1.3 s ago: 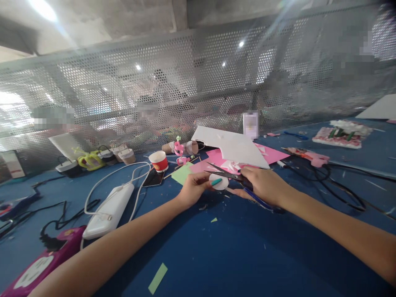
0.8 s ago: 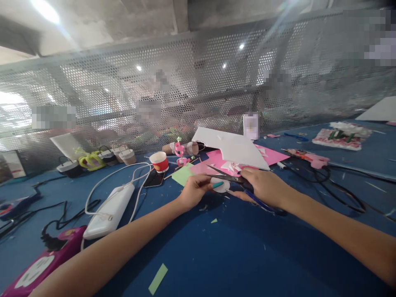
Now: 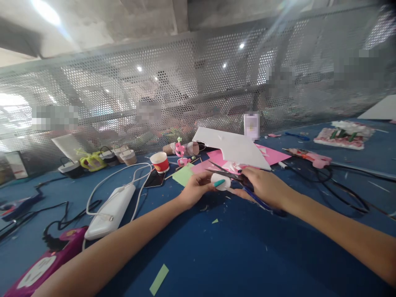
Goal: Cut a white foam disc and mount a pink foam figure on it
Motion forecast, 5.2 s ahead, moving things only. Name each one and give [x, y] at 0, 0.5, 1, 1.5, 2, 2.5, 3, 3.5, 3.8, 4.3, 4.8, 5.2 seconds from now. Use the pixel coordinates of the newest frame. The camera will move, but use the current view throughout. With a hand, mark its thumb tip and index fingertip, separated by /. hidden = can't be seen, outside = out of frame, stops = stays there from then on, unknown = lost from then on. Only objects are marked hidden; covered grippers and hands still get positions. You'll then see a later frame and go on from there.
small white foam disc: [221, 181] [219, 184] [218, 181] [213, 174] [214, 177] [213, 174] [206, 169] [202, 169] [209, 173] [208, 171] [212, 174] [214, 177]
large blue-handled scissors: [240, 179] [238, 181] [238, 181] [244, 171] [239, 177] [239, 175] [242, 172] [239, 176] [240, 174] [246, 165] [239, 174] [240, 174]
left hand: [220, 186]/[221, 180] [220, 187]/[219, 184] [220, 185]/[218, 181] [214, 176]/[214, 169] [218, 184]/[214, 173] [217, 181]/[213, 173] [209, 171]/[206, 168] [209, 171]/[207, 167] [213, 175]/[210, 170] [210, 173]/[207, 172] [216, 177]/[210, 173] [216, 179]/[215, 174]
right hand: [235, 189]/[241, 183] [233, 193]/[236, 179] [234, 189]/[244, 188] [236, 178]/[245, 179] [234, 182]/[243, 179] [233, 183]/[242, 177] [245, 159]/[248, 185] [249, 160]/[245, 192] [250, 159]/[248, 188] [245, 166]/[245, 184] [235, 184]/[242, 172] [234, 186]/[242, 173]

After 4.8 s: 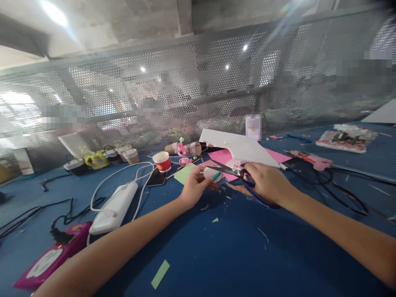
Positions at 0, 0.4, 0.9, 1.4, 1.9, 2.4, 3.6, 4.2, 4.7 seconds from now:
right hand: [236, 184]/[243, 172] [235, 186]/[243, 174] [235, 187]/[245, 180] [237, 183]/[244, 175] [238, 185]/[243, 176] [240, 184]/[249, 180] [236, 186]/[242, 176] [241, 182]/[244, 170] [239, 183]/[243, 175]

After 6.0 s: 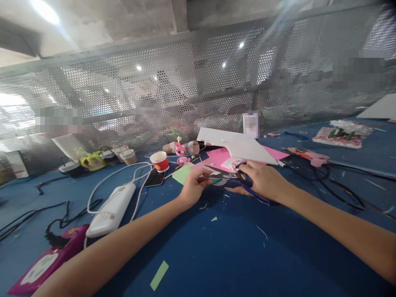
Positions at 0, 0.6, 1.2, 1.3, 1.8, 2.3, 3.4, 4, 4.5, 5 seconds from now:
small white foam disc: [218, 179] [219, 181] [220, 185] [220, 185] [221, 185] [217, 178] [213, 174] [217, 178] [212, 173] [205, 168]
large blue-handled scissors: [238, 176] [238, 177] [238, 179] [238, 179] [239, 179] [240, 174] [237, 174] [238, 177] [247, 170] [238, 174]
left hand: [217, 181]/[213, 177] [217, 183]/[212, 178] [216, 184]/[217, 179] [217, 184]/[217, 178] [218, 185]/[219, 182] [217, 180]/[214, 173] [216, 182]/[212, 176] [217, 184]/[214, 178] [216, 181]/[213, 171] [209, 172]/[206, 160]
right hand: [235, 186]/[238, 172] [235, 186]/[239, 177] [236, 188]/[243, 180] [236, 188]/[241, 179] [235, 188]/[244, 184] [236, 181]/[240, 174] [235, 183]/[239, 173] [233, 188]/[238, 177] [236, 174]/[244, 176] [243, 161]/[241, 189]

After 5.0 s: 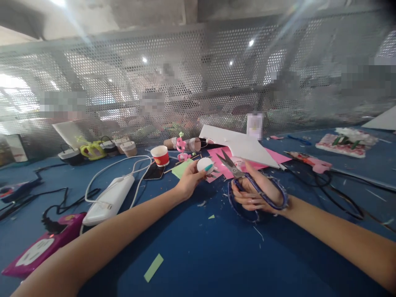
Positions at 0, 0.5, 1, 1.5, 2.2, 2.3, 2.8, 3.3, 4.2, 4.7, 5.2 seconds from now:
small white foam disc: [205, 166] [205, 165] [196, 163] [198, 167] [203, 168] [203, 167] [205, 171] [205, 171] [206, 172] [206, 171] [203, 165]
large blue-handled scissors: [239, 174] [238, 173] [222, 173] [232, 158] [229, 171] [229, 171] [228, 173] [229, 173] [228, 172] [231, 169] [235, 165]
left hand: [210, 170]/[207, 158] [210, 175]/[204, 155] [204, 166]/[195, 158] [201, 166]/[197, 159] [208, 173]/[202, 165] [208, 173]/[203, 164] [210, 176]/[206, 167] [211, 177]/[207, 169] [212, 179]/[209, 170] [212, 177]/[208, 169] [206, 171]/[202, 160]
right hand: [245, 161]/[241, 189] [245, 162]/[243, 191] [230, 160]/[224, 189] [237, 150]/[229, 175] [226, 178]/[232, 171] [226, 179]/[231, 169] [224, 182]/[230, 171] [226, 181]/[233, 173] [226, 179]/[232, 169] [227, 176]/[233, 170] [230, 170]/[238, 169]

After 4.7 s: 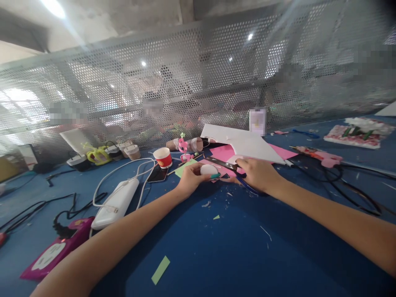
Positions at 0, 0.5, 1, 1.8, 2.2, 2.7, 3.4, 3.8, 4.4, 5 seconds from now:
left hand: [215, 177]/[211, 168] [208, 170]/[204, 160] [209, 172]/[204, 156] [211, 173]/[204, 165] [213, 175]/[203, 167] [212, 175]/[203, 168] [213, 175]/[207, 166] [214, 178]/[210, 168] [214, 177]/[209, 169] [215, 179]/[209, 171]

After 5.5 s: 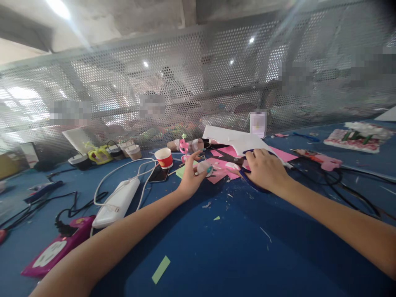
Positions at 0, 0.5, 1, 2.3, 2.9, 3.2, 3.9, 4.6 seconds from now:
small white foam disc: [204, 169] [205, 172] [209, 172] [208, 165] [211, 169] stops
large blue-handled scissors: [240, 162] [239, 162] [240, 161] [234, 169] stops
left hand: [209, 172]/[205, 154] [208, 175]/[203, 155] [209, 175]/[204, 155] [211, 173]/[206, 163] [214, 176]/[209, 168] [214, 176]/[209, 167] [215, 177]/[209, 168] [214, 176]/[212, 166]
right hand: [238, 166]/[247, 160] [241, 165]/[247, 160] [239, 164]/[250, 158] [230, 174]/[239, 167] [228, 177]/[237, 168] [228, 177]/[237, 169] [228, 178]/[237, 170] [231, 176]/[238, 166]

